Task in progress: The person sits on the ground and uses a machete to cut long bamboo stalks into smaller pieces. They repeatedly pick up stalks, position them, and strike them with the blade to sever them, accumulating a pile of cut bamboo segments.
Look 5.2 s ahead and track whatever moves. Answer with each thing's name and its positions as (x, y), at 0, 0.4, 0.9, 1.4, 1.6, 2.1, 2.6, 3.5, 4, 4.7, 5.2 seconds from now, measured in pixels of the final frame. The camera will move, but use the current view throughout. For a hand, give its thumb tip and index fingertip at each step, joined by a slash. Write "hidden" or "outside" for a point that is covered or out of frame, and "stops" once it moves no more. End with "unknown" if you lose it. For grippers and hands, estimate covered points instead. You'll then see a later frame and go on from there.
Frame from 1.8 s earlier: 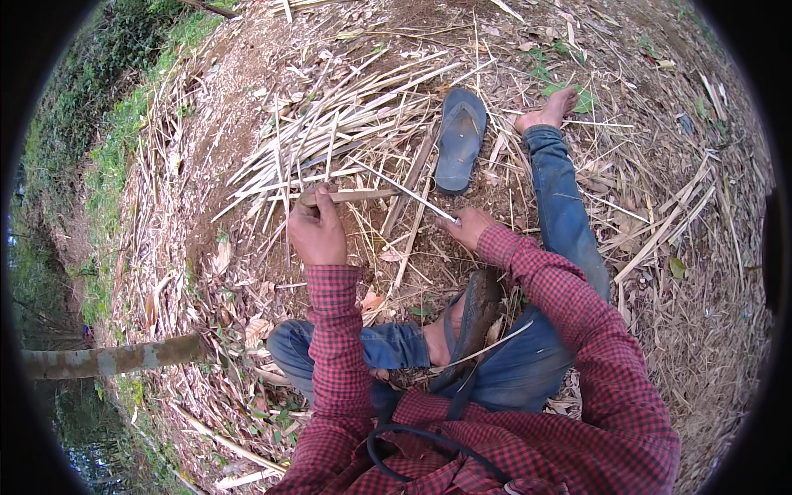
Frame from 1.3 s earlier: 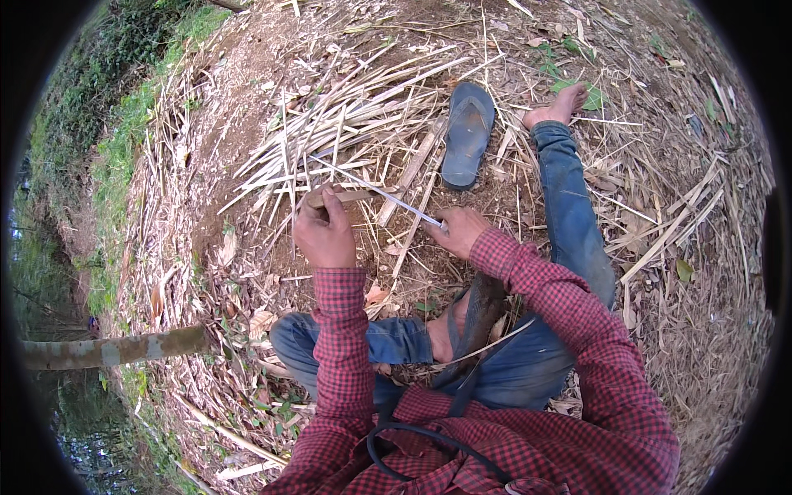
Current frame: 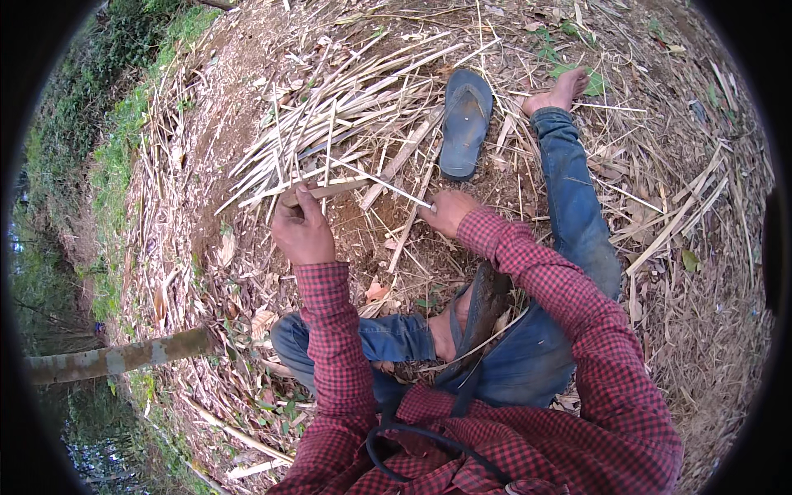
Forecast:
machete with orange handle: (396, 189) (399, 195) (420, 189) (393, 199) (385, 203) (407, 209) (406, 192) (384, 203) (385, 206) (392, 210) (423, 208)
flat bamboo strip: (327, 191) (311, 197) (332, 196) (323, 192) (312, 197) (316, 205) (327, 170) (315, 192) (317, 196) (315, 198) (325, 196)
left hand: (298, 188)/(308, 187) (284, 195)/(292, 195) (321, 199)/(317, 190) (311, 187)/(308, 189) (297, 191)/(299, 194) (296, 195)/(298, 201) (268, 145)/(297, 160) (254, 186)/(282, 192) (258, 197)/(284, 203) (248, 200)/(278, 209) (254, 195)/(278, 203)
right hand: (422, 211)/(441, 218) (436, 215)/(456, 214) (440, 207)/(458, 223) (430, 227)/(439, 220) (429, 229)/(438, 215) (445, 233)/(457, 228) (436, 218)/(452, 217) (432, 223)/(441, 220) (427, 234)/(440, 232) (434, 237)/(447, 235) (454, 229)/(473, 228)

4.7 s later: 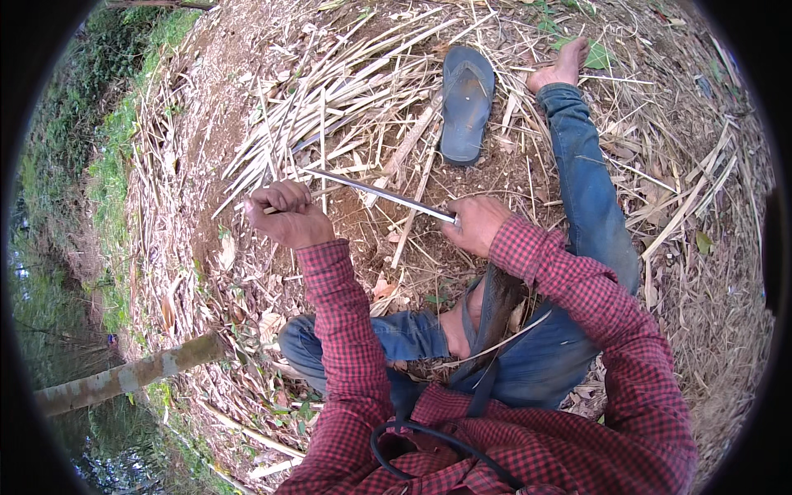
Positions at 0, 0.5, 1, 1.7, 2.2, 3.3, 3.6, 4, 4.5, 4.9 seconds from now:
machete with orange handle: (398, 199) (432, 195) (400, 190) (405, 185) (408, 190) (429, 180) (431, 182) (432, 181) (440, 191) (430, 169)
flat bamboo strip: (313, 194) (324, 192) (325, 187) (319, 194) (331, 187) (327, 181) (324, 176) hidden hidden hidden
flat bamboo strip: hidden hidden hidden hidden hidden hidden hidden (336, 121) (384, 103) (343, 92)
left hand: (241, 203)/(275, 209) (247, 197)/(274, 203) (240, 209)/(268, 200) (238, 219)/(271, 211) (244, 211)/(278, 210) (255, 195)/(282, 197) (240, 182)/(272, 180) (366, 154)/(362, 148) (399, 137)/(388, 140) (354, 151)/(373, 152)
right hand: (445, 227)/(458, 223) (465, 217)/(485, 214) (442, 222)/(455, 219) (442, 209)/(457, 208) (450, 217)/(461, 213) (460, 203)/(476, 199) (460, 206)/(479, 203) (463, 207)/(482, 205) (459, 211)/(476, 205) (463, 199)/(479, 197)

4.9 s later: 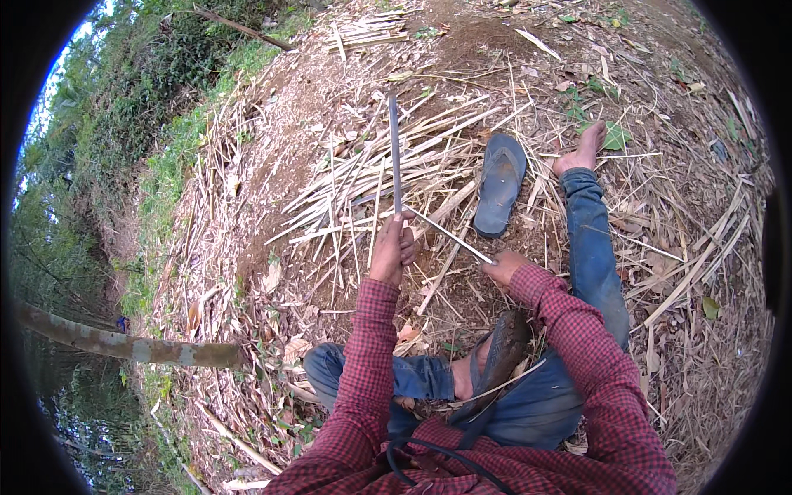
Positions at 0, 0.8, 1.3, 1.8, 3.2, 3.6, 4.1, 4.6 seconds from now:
machete with orange handle: (458, 240) (423, 259) (470, 192) (474, 152) (439, 274) (445, 273) (559, 127) (442, 283)
flat bamboo strip: (396, 167) (432, 194) (432, 251) (402, 260) (425, 300) (427, 307) (422, 318) (423, 291)
left hand: (399, 216)/(413, 219) (415, 274)/(429, 282) (413, 330)/(427, 339) (385, 339)/(402, 336) (413, 362)/(420, 365) (417, 365)/(427, 364) (395, 400)/(406, 400) (407, 356)/(405, 341)
right hand: (482, 267)/(497, 268) (481, 269)/(487, 252) (528, 217)/(532, 199) (537, 206)/(543, 189) (508, 278)/(509, 255) (520, 274)/(518, 246) (597, 175)/(605, 161) (511, 291)/(512, 267)

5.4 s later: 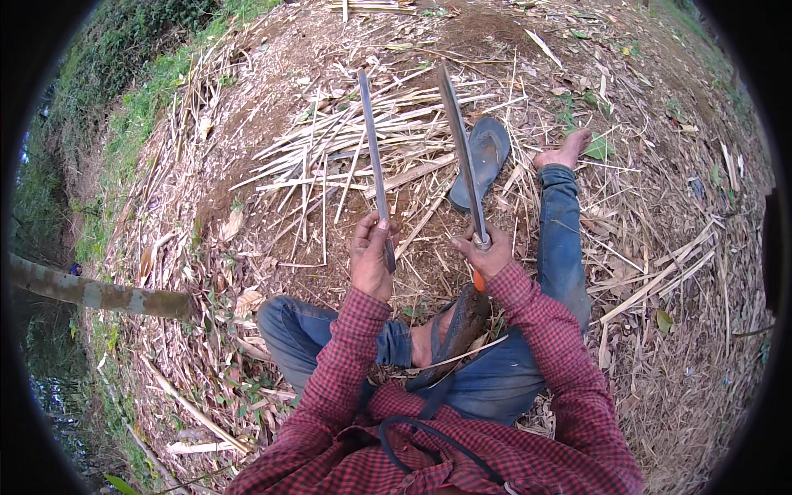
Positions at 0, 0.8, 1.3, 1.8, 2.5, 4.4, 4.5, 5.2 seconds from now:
machete with orange handle: (467, 167) (438, 194) (437, 193) (390, 256) (490, 159) (383, 179) (380, 179) (376, 160)
flat bamboo strip: (375, 167) (400, 236) (376, 244) (394, 234) (330, 228) (365, 204) (369, 201) (383, 198)
left hand: (383, 223)/(382, 214) (368, 222)/(363, 201) (360, 274)/(360, 282) (379, 287)/(379, 297) (327, 264)/(329, 267) (346, 207)/(344, 199) (356, 204)/(354, 195) (278, 104)/(273, 92)
right hand: (455, 241)/(464, 238) (459, 277)/(464, 268) (474, 245)/(485, 230) (452, 274)/(456, 254) (489, 219)/(494, 214) (422, 250)/(426, 256) (411, 245)/(417, 247) (405, 209)/(416, 232)

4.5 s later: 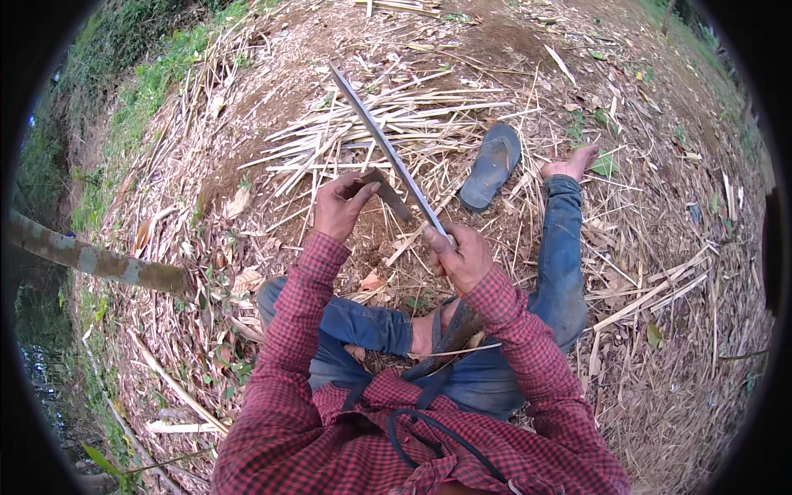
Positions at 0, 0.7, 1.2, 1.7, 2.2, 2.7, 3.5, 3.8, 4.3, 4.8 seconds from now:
machete with orange handle: (400, 167) (398, 149) (395, 178) (399, 165) (403, 181) (411, 166) (434, 193) (437, 211) (430, 195) (346, 200)
flat bamboo strip: (384, 189) (395, 185) (397, 181) (405, 181) (402, 184) (410, 181) (412, 171) (364, 186) (351, 207) (361, 214)
left hand: (371, 191)/(369, 182) (326, 77)/(319, 66) (425, 68)/(429, 37) (441, 45)/(441, 20) (379, 96)/(385, 87) (395, 151)/(393, 144) (396, 144)/(395, 136) (316, 166)/(315, 159) (326, 190)/(323, 183) (327, 211)/(326, 203)
right hand: (426, 232)/(428, 237) (423, 198)/(428, 222) (407, 215)/(418, 225) (418, 210)/(425, 226) (420, 218)/(430, 226) (432, 201)/(449, 202) (463, 223)/(477, 220) (462, 237)/(474, 233) (450, 227)/(464, 224) (375, 250)/(389, 256)

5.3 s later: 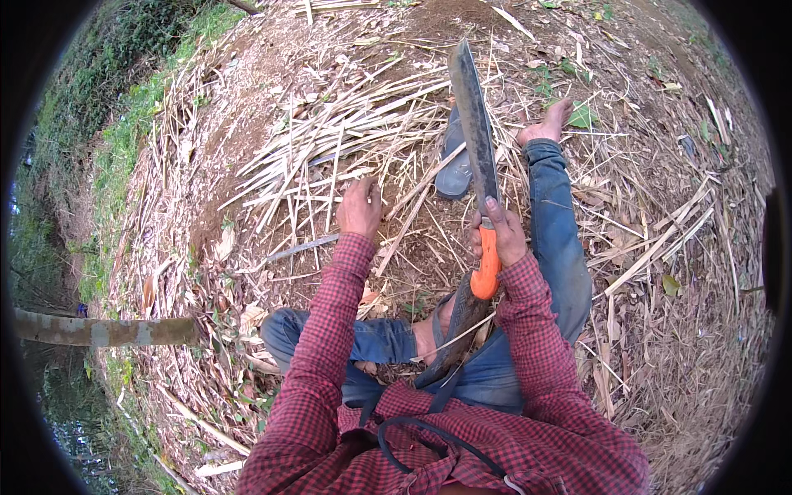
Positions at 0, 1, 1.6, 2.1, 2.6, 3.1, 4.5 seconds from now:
machete with orange handle: (476, 142) (375, 255) (422, 231) (459, 174) (411, 248) (506, 111) (389, 221)
flat bamboo strip: hidden (376, 191) (406, 189) (397, 197) (413, 188) (411, 231) (398, 218)
left hand: (370, 192)/(365, 186) (368, 263)/(381, 271) (388, 268)/(405, 284) (397, 282)/(408, 280) (398, 280)/(402, 273) (388, 319)/(392, 298) (389, 302)/(402, 296)
right hand: (490, 201)/(475, 226) (445, 269)/(446, 247) (498, 215)/(495, 194) (527, 219)/(534, 199) (492, 252)/(491, 230) (541, 172)/(551, 162) (455, 260)/(462, 242)

